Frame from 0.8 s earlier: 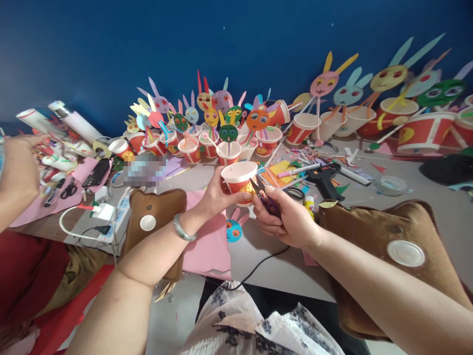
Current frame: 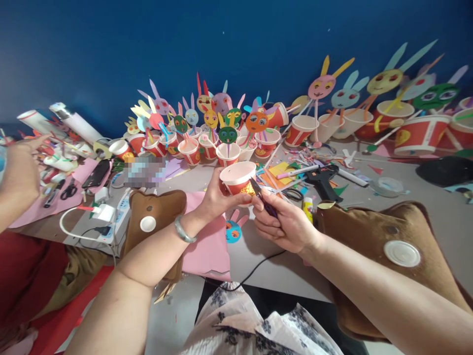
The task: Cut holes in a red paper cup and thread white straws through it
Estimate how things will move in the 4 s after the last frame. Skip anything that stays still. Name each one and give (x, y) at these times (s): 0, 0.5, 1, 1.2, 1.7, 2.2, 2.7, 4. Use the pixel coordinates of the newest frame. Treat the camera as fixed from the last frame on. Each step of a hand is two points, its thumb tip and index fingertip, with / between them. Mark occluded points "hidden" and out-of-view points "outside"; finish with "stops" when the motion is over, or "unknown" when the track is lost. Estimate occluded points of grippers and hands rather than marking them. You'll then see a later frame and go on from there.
left hand: (252, 196)/(233, 173) (248, 192)/(239, 173) (244, 185)/(242, 174) (244, 186)/(243, 174) (243, 186)/(244, 178) (242, 183)/(246, 180) (239, 180)/(237, 174) (239, 182)/(246, 177)
right hand: (260, 188)/(261, 209) (261, 184)/(264, 207) (262, 182)/(264, 204) (263, 181)/(265, 203) (262, 182)/(270, 205) (262, 183)/(276, 208) (261, 184)/(277, 208) (261, 185)/(274, 206)

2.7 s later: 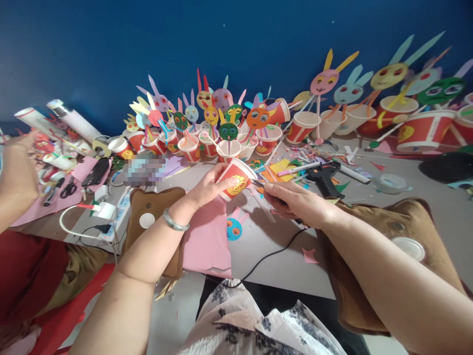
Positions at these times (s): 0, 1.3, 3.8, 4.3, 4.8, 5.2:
left hand: (241, 177)/(238, 171) (241, 179)/(247, 174) unknown
right hand: (263, 180)/(279, 205) (263, 181)/(276, 203) (259, 190)/(271, 203) (274, 179)/(276, 198) (259, 189)/(272, 200) (258, 191)/(271, 201)

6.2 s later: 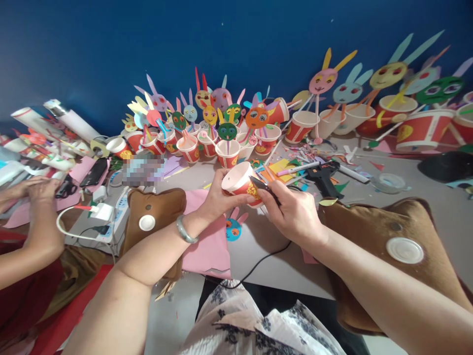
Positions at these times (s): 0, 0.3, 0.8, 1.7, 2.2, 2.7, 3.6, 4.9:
red paper cup: (242, 184) (243, 185) (242, 184) (245, 188) (245, 190) (244, 193) (242, 196) (241, 202)
left hand: (255, 197)/(235, 177) (255, 197)/(236, 175) (254, 198)/(233, 176) (255, 200)/(237, 178) (252, 201)/(239, 177) (248, 193)/(246, 179) (246, 196)/(247, 183) (245, 204)/(254, 192)
right hand: (260, 190)/(266, 199) (262, 189)/(269, 198) (261, 189)/(269, 196) (262, 190)/(270, 198) (264, 190)/(272, 197) (265, 188)/(275, 194) (266, 190)/(275, 194) (268, 196)/(279, 202)

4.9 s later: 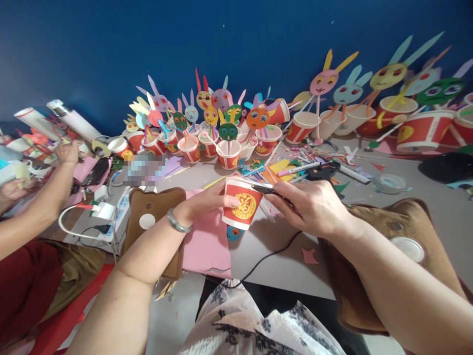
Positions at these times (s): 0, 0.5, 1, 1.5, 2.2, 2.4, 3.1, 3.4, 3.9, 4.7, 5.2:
red paper cup: (242, 202) (244, 203) (246, 196) (247, 193) (247, 191) (247, 190) (252, 198) (250, 193) (246, 188) (243, 184) hidden
small black snip scissors: (272, 193) (272, 193) (266, 192) (266, 191) (267, 190) (272, 187) (279, 196) (286, 195) (280, 199) (277, 194) (271, 188)
left hand: (246, 203)/(255, 192) (247, 205)/(255, 188) (250, 205)/(248, 175) (252, 205)/(247, 174) (252, 201)/(245, 176) (252, 200)/(245, 175) (262, 211)/(252, 182) (257, 203)/(255, 179) (253, 199)/(251, 174) (251, 193)/(250, 172) unknown
right hand: (269, 196)/(279, 202) (268, 196)/(279, 203) (263, 196)/(268, 202) (260, 194)/(271, 205) (262, 193)/(271, 205) (268, 191)/(276, 201) (268, 196)/(267, 192) (274, 193)/(277, 200) (265, 197)/(265, 192) (261, 198)/(273, 198) (263, 192)/(268, 193)

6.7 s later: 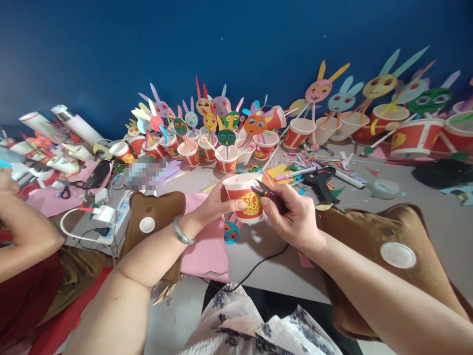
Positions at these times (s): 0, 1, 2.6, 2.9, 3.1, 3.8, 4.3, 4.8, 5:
red paper cup: (245, 197) (246, 200) (250, 202) (245, 196) (243, 194) (239, 188) stops
small black snip scissors: (269, 194) (269, 196) (277, 206) (281, 211) (271, 212) (266, 193) stops
left hand: (249, 203)/(250, 180) (250, 205)/(252, 184) (258, 216)/(246, 186) (251, 203)/(248, 182) (250, 200)/(250, 184) (248, 200)/(236, 176) (251, 202)/(227, 173) (252, 204)/(229, 177) (252, 205)/(230, 179)
right hand: (263, 198)/(267, 199) (263, 199)/(268, 200) (265, 203)/(267, 200) (267, 207)/(271, 214) (259, 210)/(259, 203) (259, 196)/(265, 201) (258, 197)/(270, 208) stops

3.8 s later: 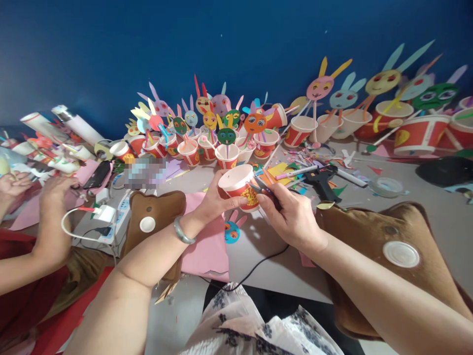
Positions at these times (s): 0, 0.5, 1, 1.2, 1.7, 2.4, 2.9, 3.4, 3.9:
left hand: (248, 200)/(236, 175) (251, 201)/(227, 172) (252, 203)/(229, 176) (252, 204)/(230, 178) (251, 207)/(233, 180) (252, 206)/(231, 178) (251, 206)/(231, 178) (244, 196)/(239, 177) (244, 194)/(240, 176)
right hand: (259, 195)/(265, 200) (258, 196)/(271, 208) (259, 197)/(272, 211) (260, 197)/(269, 209) (261, 196)/(269, 208) (261, 196)/(272, 207) (262, 195)/(271, 208) (262, 198)/(273, 209) (259, 199)/(269, 208)

